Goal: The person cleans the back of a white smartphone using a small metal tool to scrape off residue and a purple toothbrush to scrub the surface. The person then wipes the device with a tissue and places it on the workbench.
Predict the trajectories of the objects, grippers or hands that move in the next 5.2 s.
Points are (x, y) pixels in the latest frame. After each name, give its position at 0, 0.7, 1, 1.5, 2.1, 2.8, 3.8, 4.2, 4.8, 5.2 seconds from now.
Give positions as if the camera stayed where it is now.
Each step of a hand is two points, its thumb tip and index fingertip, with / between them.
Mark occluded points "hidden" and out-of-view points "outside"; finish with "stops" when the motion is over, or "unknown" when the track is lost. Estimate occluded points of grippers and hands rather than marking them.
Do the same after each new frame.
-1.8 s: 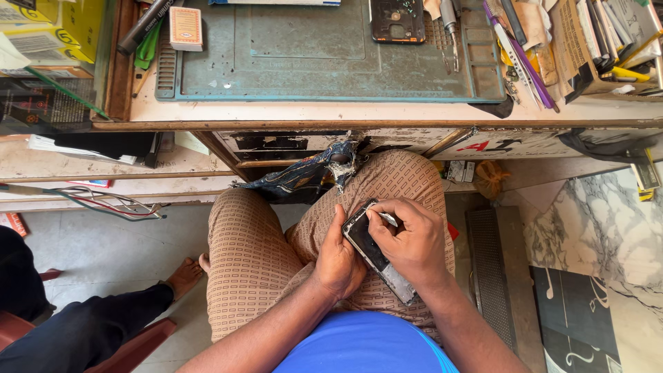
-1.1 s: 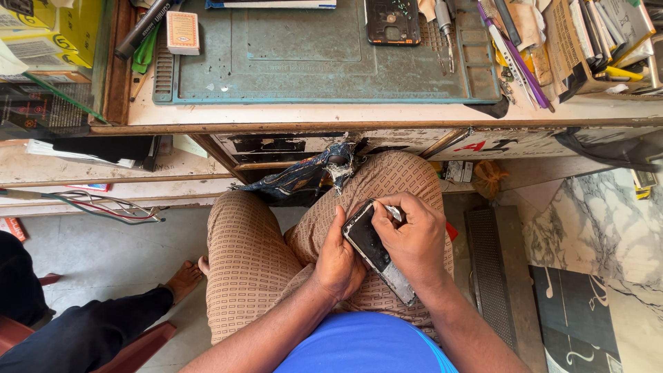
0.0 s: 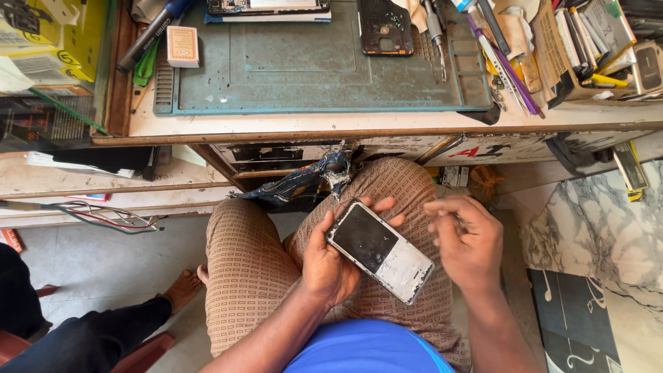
white and black smartphone frame: (379, 252) (394, 299) (377, 291) (379, 291) (389, 291) (391, 291) (389, 287) (382, 289) (386, 289) (384, 273)
small metal scraping tool: (456, 222) (451, 246) (440, 255) (422, 271) (354, 298) (356, 302) (381, 282) (404, 265) (427, 245) (402, 228)
left hand: (329, 210)/(370, 202) (359, 210)/(430, 260) (373, 240)/(408, 276) (366, 242)/(404, 267) (377, 255)/(388, 274) (377, 255)/(386, 280) (374, 248)/(391, 282) (375, 250)/(413, 279) (376, 252)/(411, 283) (362, 247)/(379, 215)
right hand: (439, 212)/(429, 207) (429, 265)/(422, 255) (428, 215)/(418, 203) (393, 264)/(384, 255) (352, 305)/(349, 293) (348, 307)/(342, 294) (367, 284)/(371, 277) (390, 264)/(396, 254) (415, 240)/(424, 238) (389, 224)/(394, 213)

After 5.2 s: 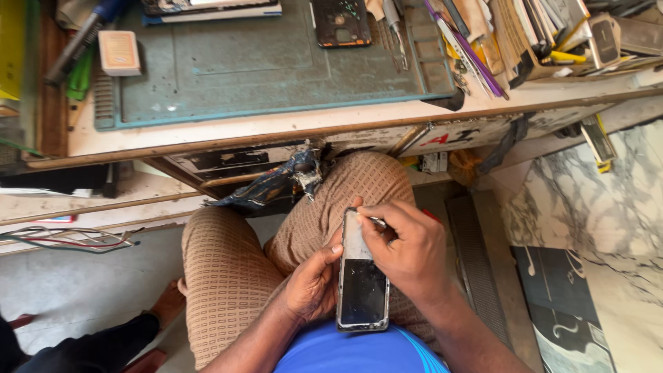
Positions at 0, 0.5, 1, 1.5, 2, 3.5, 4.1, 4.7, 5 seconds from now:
white and black smartphone frame: (364, 269) (362, 264) (365, 261) (358, 257) (344, 264) (361, 274) (370, 279) stops
small metal scraping tool: (377, 222) (363, 224) (376, 221) (394, 217) (449, 70) (428, 70) stops
dark toothbrush: (453, 13) (453, 13) (453, 13) (453, 13) (453, 13) (460, 255) (479, 242) (375, 299) (400, 260)
left hand: (338, 247)/(354, 210) (337, 249)/(343, 203) (342, 245)/(344, 201) (334, 248)/(340, 199) (320, 236)/(350, 200) (350, 236)/(398, 260) (361, 240)/(393, 225) (357, 235)/(399, 274) (359, 239)/(401, 261)
right hand: (362, 220)/(366, 208) (347, 217)/(353, 216) (364, 213)/(370, 216) (380, 209)/(382, 211) (455, 71)/(453, 54) (456, 261)/(467, 258) (473, 247)/(478, 247) (385, 302)/(394, 283) (400, 265)/(414, 251)

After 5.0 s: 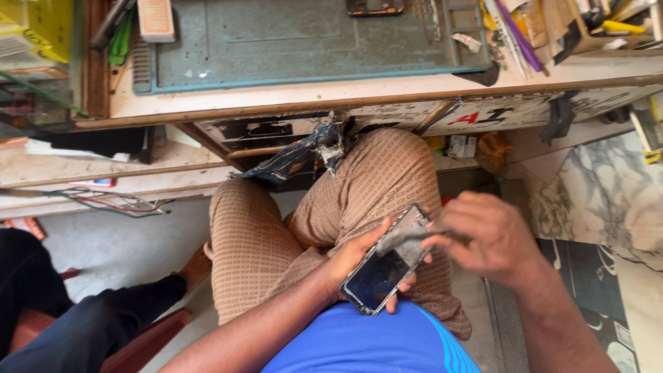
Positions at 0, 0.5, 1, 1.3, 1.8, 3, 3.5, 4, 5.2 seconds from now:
dark toothbrush: (425, 232) (474, 206) (444, 225) (454, 220) (420, 232) (378, 267) (386, 275) (370, 263) (364, 272)
left hand: (382, 217)/(424, 241) (388, 221)/(429, 253) (390, 221)/(429, 264) (389, 220)/(430, 265) (386, 219)/(425, 257) (386, 220)/(413, 255) (388, 218)/(413, 266) (386, 217)/(419, 246) (384, 217)/(420, 233)
right hand: (423, 243)/(438, 231) (463, 215)/(469, 203) (440, 238)/(442, 225) (441, 235)/(448, 220) (417, 249)/(422, 237) (397, 271)/(404, 256) (395, 280)/(406, 264) (384, 268)/(396, 252) (374, 283)/(385, 265)

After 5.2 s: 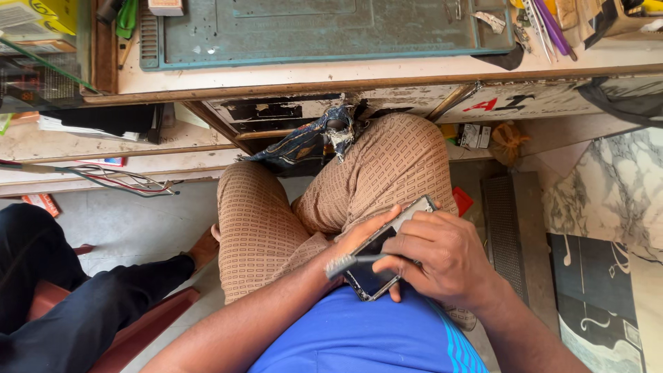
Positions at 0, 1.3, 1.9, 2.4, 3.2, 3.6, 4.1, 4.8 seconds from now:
white and black smartphone frame: (390, 249) (391, 251) (391, 251) (389, 249) (389, 245) (388, 246) (400, 236) (404, 240)
dark toothbrush: (373, 258) (436, 216) (428, 228) (443, 209) (443, 205) (472, 188) (459, 197) (475, 215)
left hand: (393, 205)/(429, 223) (387, 208)/(423, 235) (396, 205)/(428, 255) (384, 200)/(430, 223) (385, 198)/(433, 228) (386, 196)/(434, 223) (395, 196)/(428, 195) (396, 201)/(424, 186)
right hand: (381, 271)/(393, 253) (433, 222)/(443, 219) (434, 232)/(442, 229) (441, 217)/(449, 214) (442, 212)/(454, 210) (472, 194)/(481, 192) (462, 203)/(465, 198) (479, 224)/(489, 225)

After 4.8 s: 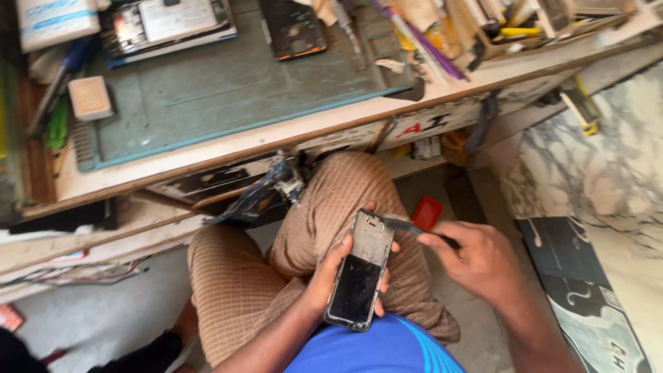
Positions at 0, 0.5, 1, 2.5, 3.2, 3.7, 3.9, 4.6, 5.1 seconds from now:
white and black smartphone frame: (359, 270) (351, 273) (350, 280) (342, 263) (321, 251) (318, 251) (319, 255) stops
small metal scraping tool: (391, 65) (391, 65) (391, 65) (391, 65) (391, 65) (391, 65) (391, 65) (391, 65) (403, 57)
dark toothbrush: (416, 231) (448, 227) (410, 276) (390, 282) (384, 283) (431, 201) (427, 75) (353, 36) (353, 36)
left hand: (341, 236)/(367, 215) (336, 238)/(362, 211) (334, 243)/(360, 221) (325, 256)/(348, 204) (301, 249)/(320, 193) (294, 242)/(312, 190) (297, 243)/(325, 197) (291, 245)/(320, 196) (298, 244)/(337, 205)
right hand: (420, 238)/(431, 237) (448, 233)/(459, 238) (413, 274)/(432, 273) (401, 285)/(419, 289) (400, 283)/(412, 285) (438, 200)/(434, 183) (449, 104)/(452, 72) (400, 56)/(399, 45) (398, 57)/(403, 54)

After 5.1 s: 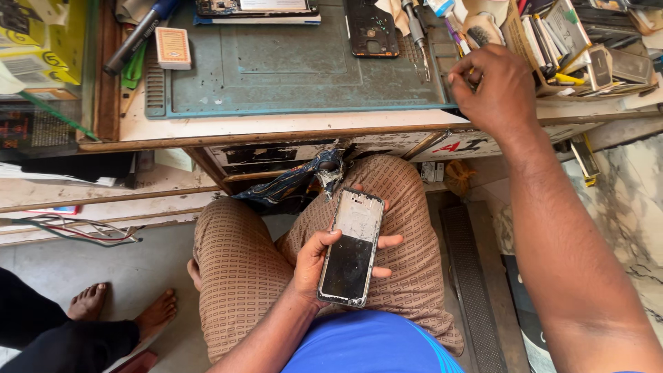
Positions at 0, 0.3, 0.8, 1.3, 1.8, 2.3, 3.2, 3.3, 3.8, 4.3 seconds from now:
white and black smartphone frame: (351, 248) (352, 247) (353, 247) (354, 247) (355, 246) (357, 249) (383, 279) stops
small metal scraping tool: (469, 79) (489, 74) (504, 81) (507, 103) (504, 146) (500, 195) (360, 282) (354, 285) (366, 291) (373, 285)
left hand: (337, 229)/(375, 200) (337, 232)/(365, 195) (341, 230)/(374, 200) (340, 231)/(368, 192) (342, 229)/(376, 199) (331, 210)/(370, 190) (367, 242)/(393, 262) (371, 246)/(383, 273) (377, 247)/(402, 243) (370, 247)/(392, 252)
right hand: (454, 79)/(460, 77) (475, 71)/(472, 50) (480, 67)/(478, 69) (470, 92)/(472, 88) (464, 138)/(472, 141) (464, 189)/(469, 184) (368, 295)/(363, 277) (359, 297)/(356, 281) (350, 295)/(351, 285) (356, 288)/(359, 278)

